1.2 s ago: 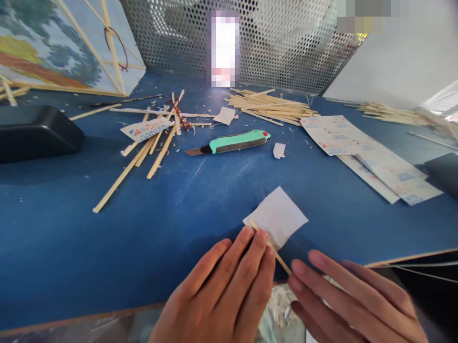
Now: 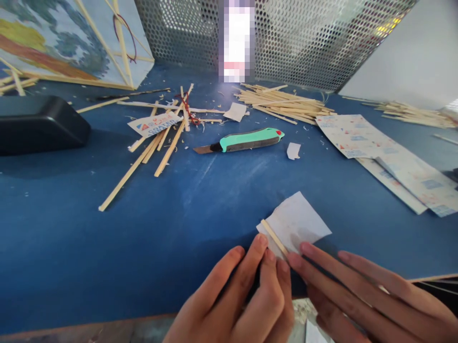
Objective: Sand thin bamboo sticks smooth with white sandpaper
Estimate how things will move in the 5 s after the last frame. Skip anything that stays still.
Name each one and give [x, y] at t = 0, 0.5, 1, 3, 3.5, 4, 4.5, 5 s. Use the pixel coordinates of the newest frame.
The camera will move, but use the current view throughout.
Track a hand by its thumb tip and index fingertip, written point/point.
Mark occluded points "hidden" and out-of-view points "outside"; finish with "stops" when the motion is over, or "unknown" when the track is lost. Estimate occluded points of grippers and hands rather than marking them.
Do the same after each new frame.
thin bamboo stick: [285, 252] [297, 244] [301, 254] [301, 259] [316, 274] [305, 261] [293, 247] [285, 244]
left hand: [266, 306]/[280, 265] [268, 310]/[283, 266] [280, 302]/[280, 278] [274, 305]/[289, 254] [277, 303]/[296, 253] [280, 301]/[297, 252] [282, 301]/[293, 249] [278, 315]/[289, 259]
right hand: [324, 304]/[303, 291] [325, 297]/[309, 283] [326, 298]/[305, 288] [332, 298]/[311, 282] [344, 328]/[342, 300] unknown

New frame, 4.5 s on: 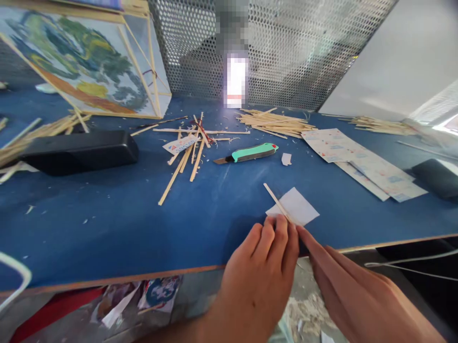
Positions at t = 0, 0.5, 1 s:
right hand: [327, 269]/[298, 229] [319, 262]/[294, 227] [328, 266]/[296, 232]

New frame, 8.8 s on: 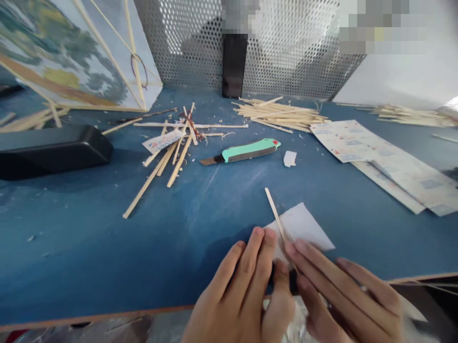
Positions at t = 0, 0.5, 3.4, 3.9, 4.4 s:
thin bamboo stick: [286, 242] hidden hidden hidden [344, 254]
white sandpaper square: [298, 233] [300, 236] hidden hidden [303, 245]

